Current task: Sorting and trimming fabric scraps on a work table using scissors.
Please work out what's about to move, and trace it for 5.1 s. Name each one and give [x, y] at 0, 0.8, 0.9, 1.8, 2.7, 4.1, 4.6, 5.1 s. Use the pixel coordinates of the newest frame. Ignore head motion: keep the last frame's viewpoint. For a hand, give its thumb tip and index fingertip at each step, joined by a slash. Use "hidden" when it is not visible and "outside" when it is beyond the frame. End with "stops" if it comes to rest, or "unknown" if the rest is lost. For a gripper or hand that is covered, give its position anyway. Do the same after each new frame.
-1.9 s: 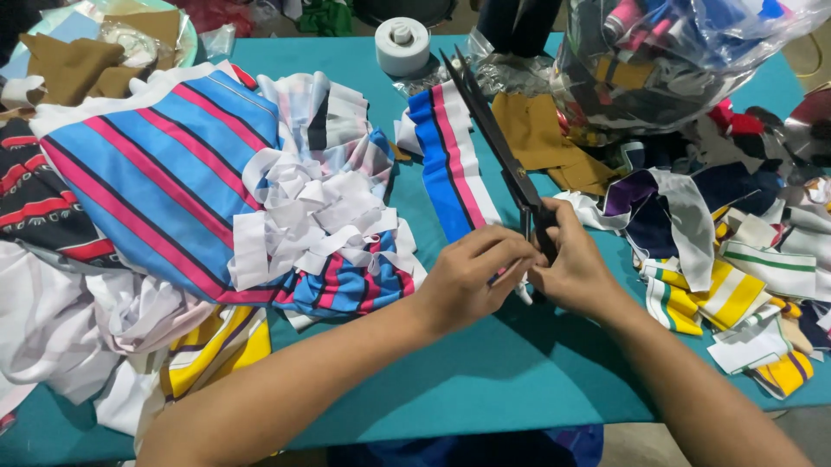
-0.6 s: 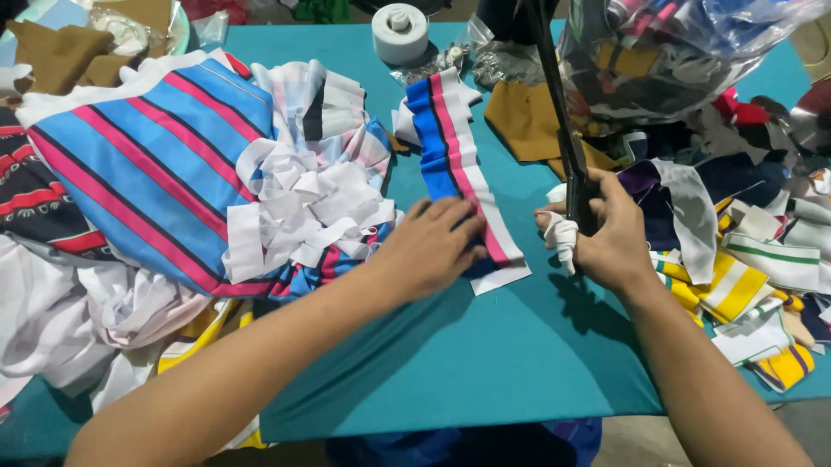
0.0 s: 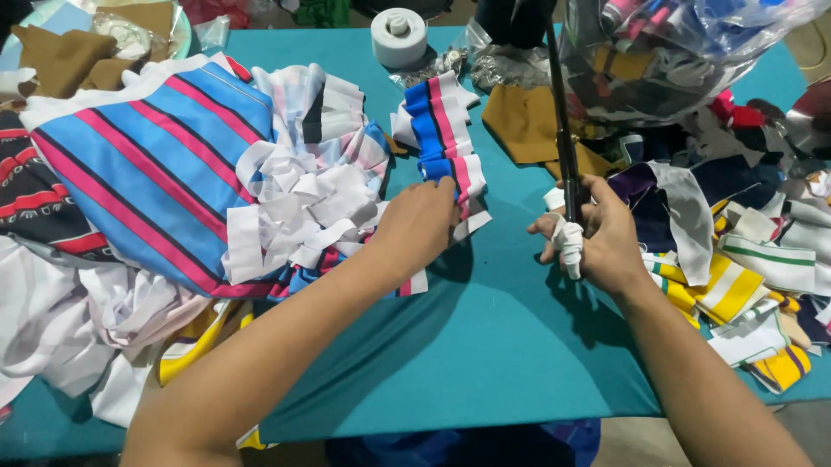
large black scissors with white-wrapped handle: [566, 149] [554, 152] [555, 154] [553, 163] [567, 301] [530, 309] stops
blue, pink and white striped fabric strip: [445, 149] [442, 147] [443, 148] [457, 162] [445, 145] [448, 157] stops
left hand: [452, 217]/[447, 204] [465, 205]/[466, 158] [468, 203]/[474, 170] [503, 205]/[526, 185] [487, 187]/[487, 159] [500, 221]/[490, 161] stops
right hand: [536, 222]/[558, 183] [534, 226]/[545, 195] [533, 226]/[544, 196] [541, 231]/[554, 178] [602, 356]/[548, 309] [534, 374]/[514, 331] [539, 375]/[518, 333] [530, 376]/[511, 333]

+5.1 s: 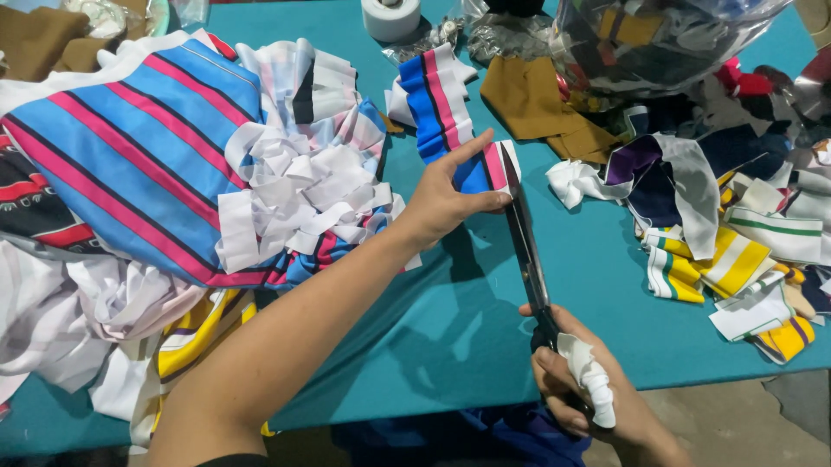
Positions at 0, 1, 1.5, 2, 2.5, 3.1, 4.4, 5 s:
large black scissors with white-wrapped handle: [536, 288] [536, 286] [535, 289] [536, 288] [538, 288] [572, 304] [565, 115] [575, 122]
blue, pink and white striped fabric strip: [449, 127] [451, 127] [450, 130] [451, 129] [451, 129] [448, 125] [467, 154] [493, 138]
left hand: [508, 198]/[494, 134] [509, 200]/[497, 135] [511, 201]/[499, 136] [508, 197]/[499, 136] [509, 204]/[502, 138] [482, 162]/[488, 128] [454, 105]/[444, 49] [458, 39]/[441, 36]
right hand: [537, 351]/[517, 309] [535, 350]/[517, 309] [532, 351]/[514, 309] [538, 351]/[519, 309] [535, 350]/[518, 309] [582, 391]/[580, 311] [547, 197]/[553, 144] [547, 193]/[561, 136]

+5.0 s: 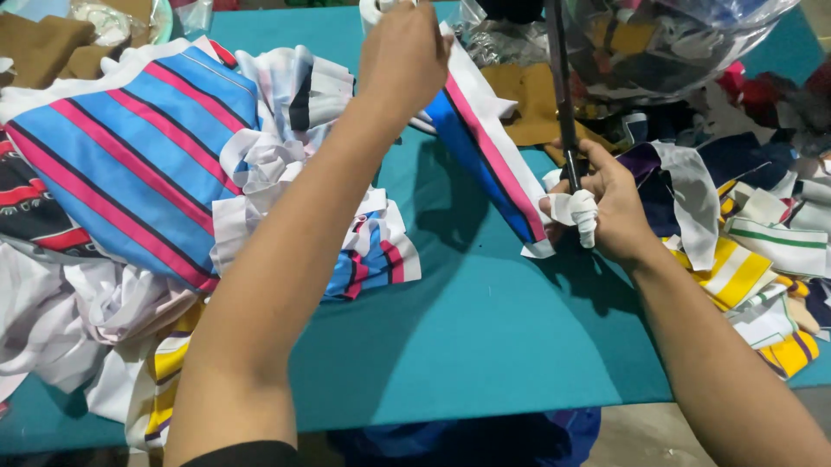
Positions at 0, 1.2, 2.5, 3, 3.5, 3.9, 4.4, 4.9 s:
large black scissors with white-wrapped handle: [567, 130] [561, 128] [563, 127] [521, 179] [522, 201] [519, 204] [488, 202] [482, 208]
blue, pink and white striped fabric strip: [486, 145] [471, 134] [457, 116] [419, 96] [430, 101] stops
left hand: [450, 46]/[434, 43] [491, 189]/[465, 136] [468, 172]/[479, 144] [406, 121]/[395, 82] [413, 128]/[401, 82] [417, 127]/[402, 82] [431, 145]/[413, 84] [435, 149]/[418, 86]
right hand: [538, 202]/[554, 143] [519, 205]/[545, 139] [537, 209]/[565, 136] [573, 221]/[534, 180] [598, 240]/[543, 204] [592, 239]/[534, 204] [530, 238]/[482, 215] [505, 256]/[475, 220]

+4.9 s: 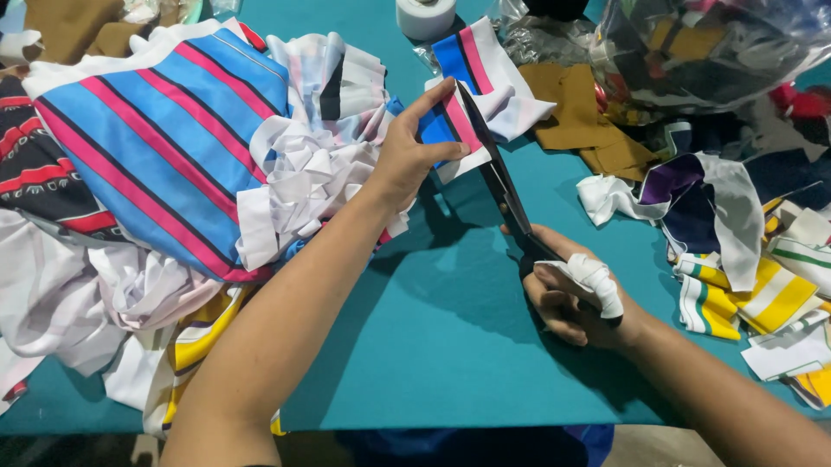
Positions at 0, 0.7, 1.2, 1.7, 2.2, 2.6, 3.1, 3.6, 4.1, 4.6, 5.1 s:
left hand: [470, 150]/[454, 83] [469, 155]/[457, 84] [463, 135]/[452, 83] [477, 151]/[458, 80] [469, 136]/[456, 79] [476, 146]/[458, 80] [466, 130]/[457, 82] [479, 152]/[461, 82] [466, 128]/[456, 81] [481, 155]/[462, 82] [473, 137]/[462, 82]
right hand: [539, 266]/[505, 225] [524, 283]/[498, 234] [523, 281]/[501, 235] [531, 281]/[501, 234] [521, 284]/[497, 237] stops

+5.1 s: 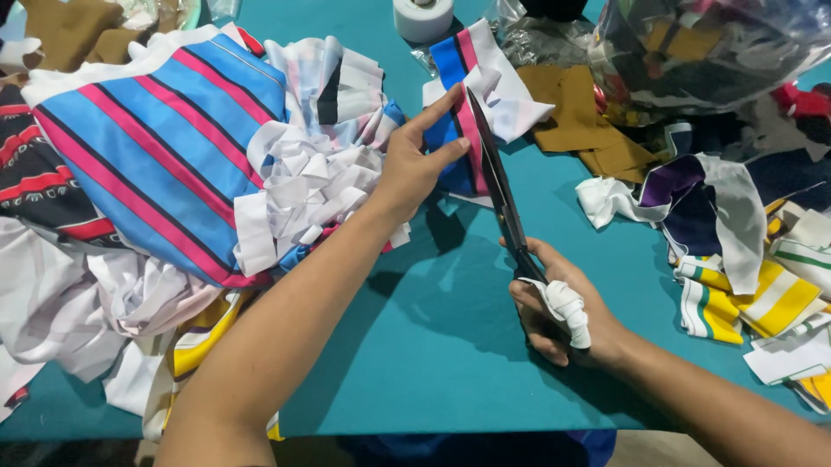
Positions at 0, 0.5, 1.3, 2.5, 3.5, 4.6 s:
left hand: [471, 139]/[459, 84] [476, 149]/[462, 85] [467, 134]/[459, 82] [474, 144]/[458, 80] [494, 163]/[461, 86] [479, 150]/[465, 91]

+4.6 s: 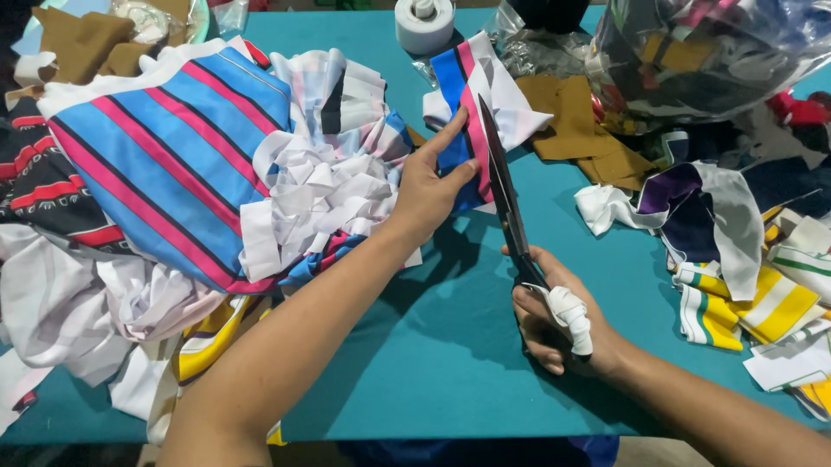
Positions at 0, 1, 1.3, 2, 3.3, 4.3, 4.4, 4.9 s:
large black scissors with white-wrapped handle: [513, 230] [516, 227] [516, 225] [518, 226] [594, 131] [614, 127] [601, 126] [579, 145]
blue, pink and white striped fabric strip: [473, 119] [476, 120] [476, 120] [477, 121] [478, 123] [489, 136] [496, 138] [497, 143]
left hand: [479, 160]/[465, 103] [498, 177]/[469, 105] [500, 178]/[468, 104] [495, 166]/[472, 107] [485, 169]/[497, 144] [497, 195]/[481, 123] [513, 204]/[501, 123] [517, 202]/[495, 120]
right hand: [513, 290]/[504, 252] [513, 290]/[505, 251] [521, 290]/[506, 251] [519, 289]/[507, 247] [554, 216]/[599, 118] [550, 190]/[632, 119] [536, 199]/[625, 116] [524, 218]/[599, 131]

